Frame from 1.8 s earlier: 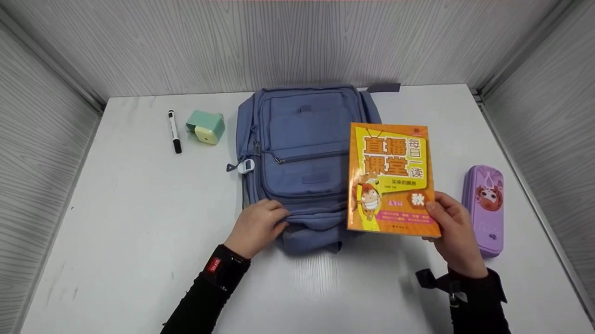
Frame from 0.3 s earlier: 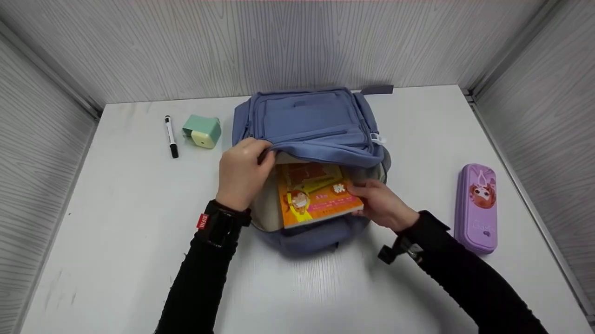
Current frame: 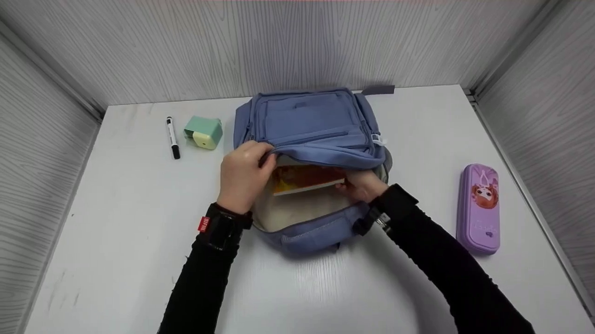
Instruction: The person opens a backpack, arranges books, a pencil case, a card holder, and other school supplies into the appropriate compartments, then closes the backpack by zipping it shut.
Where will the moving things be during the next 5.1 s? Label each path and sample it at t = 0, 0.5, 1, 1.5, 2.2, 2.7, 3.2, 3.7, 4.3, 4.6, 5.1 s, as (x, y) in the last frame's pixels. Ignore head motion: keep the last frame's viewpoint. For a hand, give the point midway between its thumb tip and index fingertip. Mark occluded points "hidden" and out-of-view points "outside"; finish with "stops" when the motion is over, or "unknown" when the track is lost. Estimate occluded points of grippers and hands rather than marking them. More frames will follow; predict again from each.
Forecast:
blue backpack: (311, 158) (311, 159) (311, 159) (311, 163) (310, 167) (311, 168) (312, 168) (316, 164) (325, 157) (327, 152) (326, 150)
left hand: (269, 147) (271, 150) (270, 151) (273, 171) (282, 219) (286, 224) (293, 235) (273, 223) (246, 182) (241, 166) (228, 156)

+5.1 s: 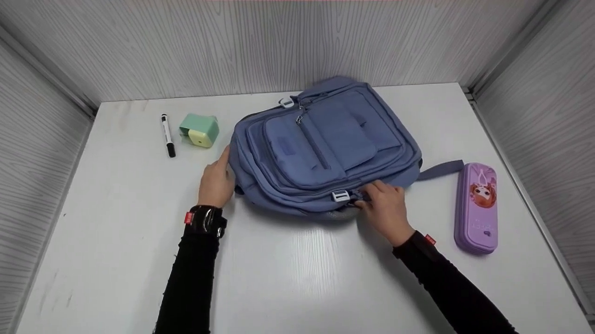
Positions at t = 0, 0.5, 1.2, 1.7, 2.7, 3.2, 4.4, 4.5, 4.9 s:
left hand: (225, 154) (293, 183) (354, 205) (353, 216) (287, 215) (263, 206) (241, 201) (241, 199) (237, 190)
right hand: (355, 192) (347, 193) (350, 190) (350, 191) (351, 191) (355, 190) (289, 200) (289, 199) (294, 203)

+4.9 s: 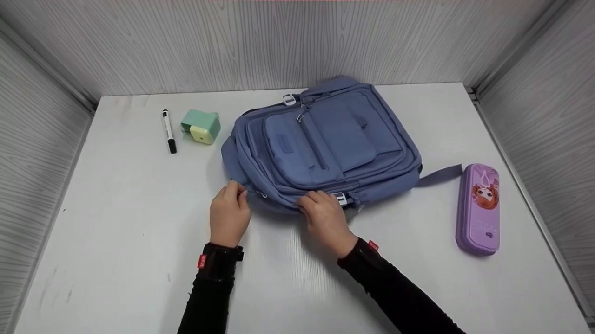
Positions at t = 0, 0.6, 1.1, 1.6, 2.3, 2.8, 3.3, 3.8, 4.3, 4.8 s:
blue backpack: (323, 148) (326, 162) (328, 169) (332, 170) (336, 163) (333, 157) (333, 157) (333, 157) (334, 160) (332, 165)
left hand: (239, 188) (218, 182) unknown
right hand: (296, 201) (320, 224) (337, 232) (355, 226) (399, 184) (400, 167) (318, 210) (323, 209) (330, 216) (335, 225)

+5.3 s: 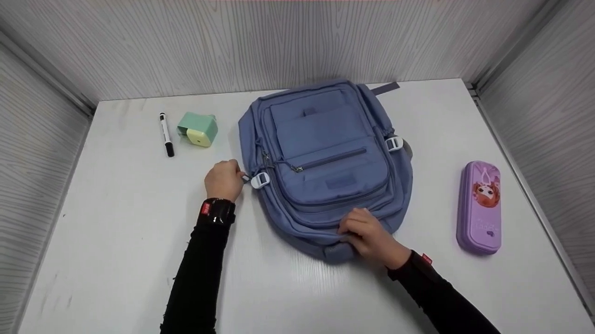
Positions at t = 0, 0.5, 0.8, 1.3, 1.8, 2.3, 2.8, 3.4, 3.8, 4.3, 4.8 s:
left hand: (238, 169) (241, 168) (249, 172) (255, 164) (258, 152) (256, 148) (254, 162) (259, 192) (281, 219) (315, 239) (308, 241)
right hand: (335, 229) (334, 229) (333, 230) (333, 231) (333, 230) (333, 230) (333, 226) (332, 224) (331, 223) (333, 223) (314, 234)

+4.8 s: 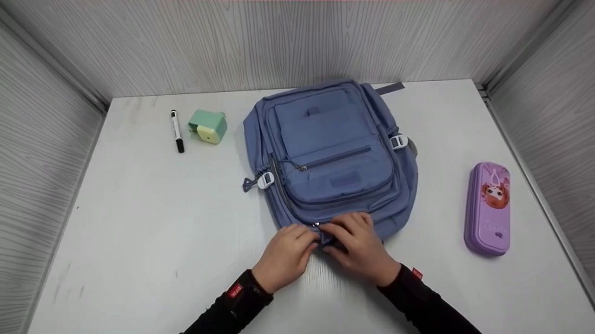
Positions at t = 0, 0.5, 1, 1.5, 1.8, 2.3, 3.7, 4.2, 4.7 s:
blue backpack: (332, 166) (332, 166) (331, 166) (329, 168) (327, 169) (322, 170) (316, 166) stops
left hand: (314, 237) (310, 224) (308, 220) (297, 222) (288, 222) (267, 214) (306, 216) stops
right hand: (320, 231) (320, 226) (351, 217) (394, 197) (405, 189) (401, 200) (362, 213) (373, 187) (377, 169)

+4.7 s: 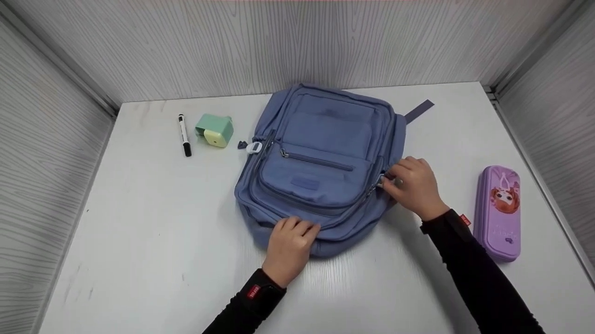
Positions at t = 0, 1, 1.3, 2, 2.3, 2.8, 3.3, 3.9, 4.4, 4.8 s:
left hand: (312, 222) (311, 222) (311, 221) (301, 231) (306, 229) (306, 226) (306, 225) (273, 207) (212, 144) (218, 130)
right hand: (384, 173) (387, 168) (386, 165) (401, 150) (395, 145) (374, 156) (332, 211) stops

